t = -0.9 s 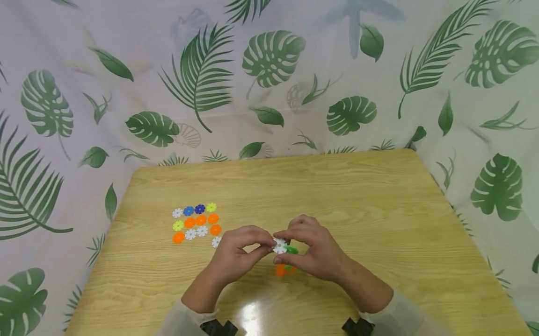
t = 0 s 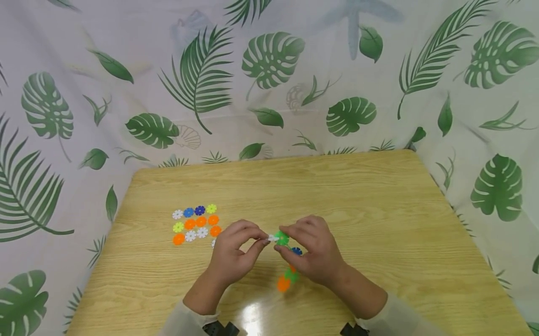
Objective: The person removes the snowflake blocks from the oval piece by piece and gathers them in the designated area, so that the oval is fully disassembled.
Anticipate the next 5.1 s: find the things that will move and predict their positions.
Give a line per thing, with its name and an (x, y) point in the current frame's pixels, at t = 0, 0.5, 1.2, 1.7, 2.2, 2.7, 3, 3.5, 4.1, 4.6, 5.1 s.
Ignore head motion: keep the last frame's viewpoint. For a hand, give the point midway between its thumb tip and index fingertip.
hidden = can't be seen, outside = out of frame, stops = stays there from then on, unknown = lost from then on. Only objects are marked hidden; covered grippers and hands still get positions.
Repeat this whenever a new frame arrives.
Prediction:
white snowflake block: (273, 238) (245, 223) (235, 231) (220, 235) (208, 244) (204, 245) (205, 244) (206, 244) hidden hidden (205, 245)
green snowflake block: (281, 239) (293, 233) (294, 235) (293, 235) (292, 237) (291, 237) (289, 238) (290, 238) (289, 238) (286, 240) (280, 243)
blue snowflake block: (296, 251) (307, 247) (306, 249) (306, 249) (306, 251) hidden hidden hidden (304, 252) (301, 252) (297, 253)
left hand: (277, 233) (254, 220) (243, 229) (229, 231) (218, 237) (216, 237) (214, 238) (215, 238) (227, 229) (256, 232) (282, 237)
right hand: (285, 233) (294, 228) (296, 230) (296, 231) (295, 232) (294, 233) (292, 233) (293, 234) (293, 233) (289, 235) (284, 238)

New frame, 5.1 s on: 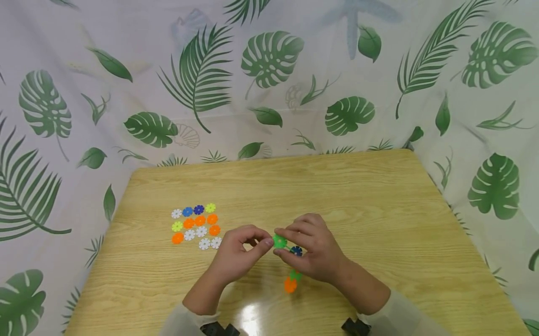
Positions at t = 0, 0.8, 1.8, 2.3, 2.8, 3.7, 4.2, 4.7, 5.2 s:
chain of interlocked snowflake blocks: (293, 272) (286, 255) (288, 249) (292, 247) stops
green snowflake block: (279, 242) (274, 238) (270, 238) (251, 231) (233, 225) (213, 231) (202, 235) (190, 240) (191, 246)

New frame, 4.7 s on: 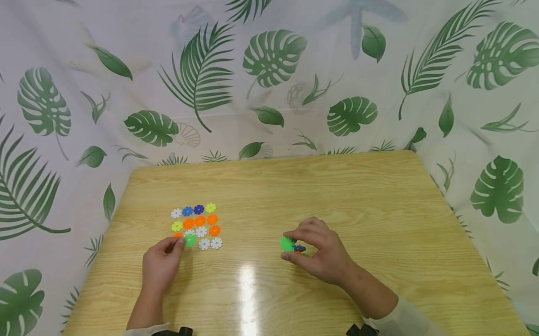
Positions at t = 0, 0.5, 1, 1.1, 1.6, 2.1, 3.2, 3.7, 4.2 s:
chain of interlocked snowflake blocks: (292, 246) (293, 247) (294, 250) (294, 250) (294, 249) (292, 249) (284, 257) stops
green snowflake block: (286, 244) (287, 244) (287, 245) (287, 245) (287, 245) (285, 245) (276, 252) (269, 246) (268, 245)
blue snowflake block: (300, 248) (300, 249) (301, 250) (300, 250) (300, 250) (297, 248) (288, 255) (280, 246) (278, 245)
left hand: (199, 233) (200, 239) (200, 240) (201, 241) (202, 242) (225, 234) (277, 247) (272, 241) (269, 238)
right hand: (290, 241) (291, 242) (292, 242) (292, 242) (291, 243) (289, 242) (280, 249) (279, 244) (282, 239)

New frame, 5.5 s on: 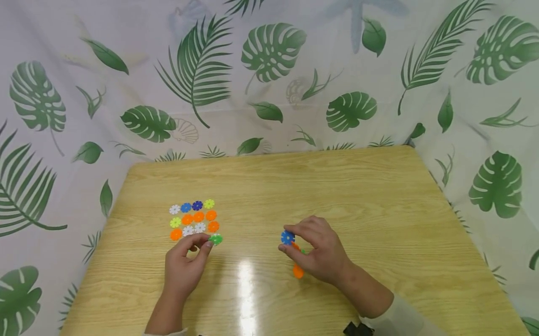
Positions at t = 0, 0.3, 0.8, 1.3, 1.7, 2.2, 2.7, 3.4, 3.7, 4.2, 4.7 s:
green snowflake block: (216, 239) (206, 242) (188, 246) (181, 248) stops
left hand: (225, 235) (216, 237) (197, 239) (191, 240) (189, 240) (188, 237) (188, 237) (188, 238) (188, 238) (191, 232) (211, 226)

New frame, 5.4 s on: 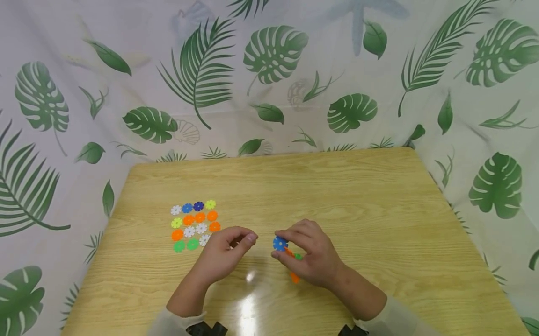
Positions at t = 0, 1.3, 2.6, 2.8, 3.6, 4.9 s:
blue snowflake block: (280, 244) (276, 248) (270, 243) (270, 243) (230, 230) (219, 251)
orange snowflake block: (289, 253) (284, 257) (279, 247) (279, 247) (284, 244) (283, 246)
left hand: (266, 232) (281, 243) (275, 238) (275, 238) (237, 228) (228, 243)

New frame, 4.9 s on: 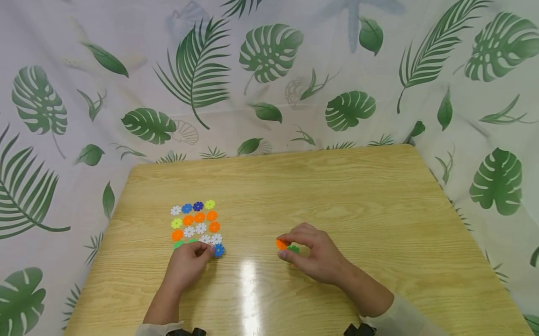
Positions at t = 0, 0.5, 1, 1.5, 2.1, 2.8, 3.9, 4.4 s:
chain of interlocked snowflake blocks: (288, 247) (288, 248) (287, 248) (287, 248) (285, 248) (281, 253) (277, 248) (277, 248)
orange snowflake block: (281, 245) (282, 244) (282, 245) (281, 245) (278, 246) (272, 251) (266, 247) (266, 247)
left hand: (227, 243) (226, 245) (225, 245) (225, 245) (242, 237) (276, 247) (270, 242) (269, 242)

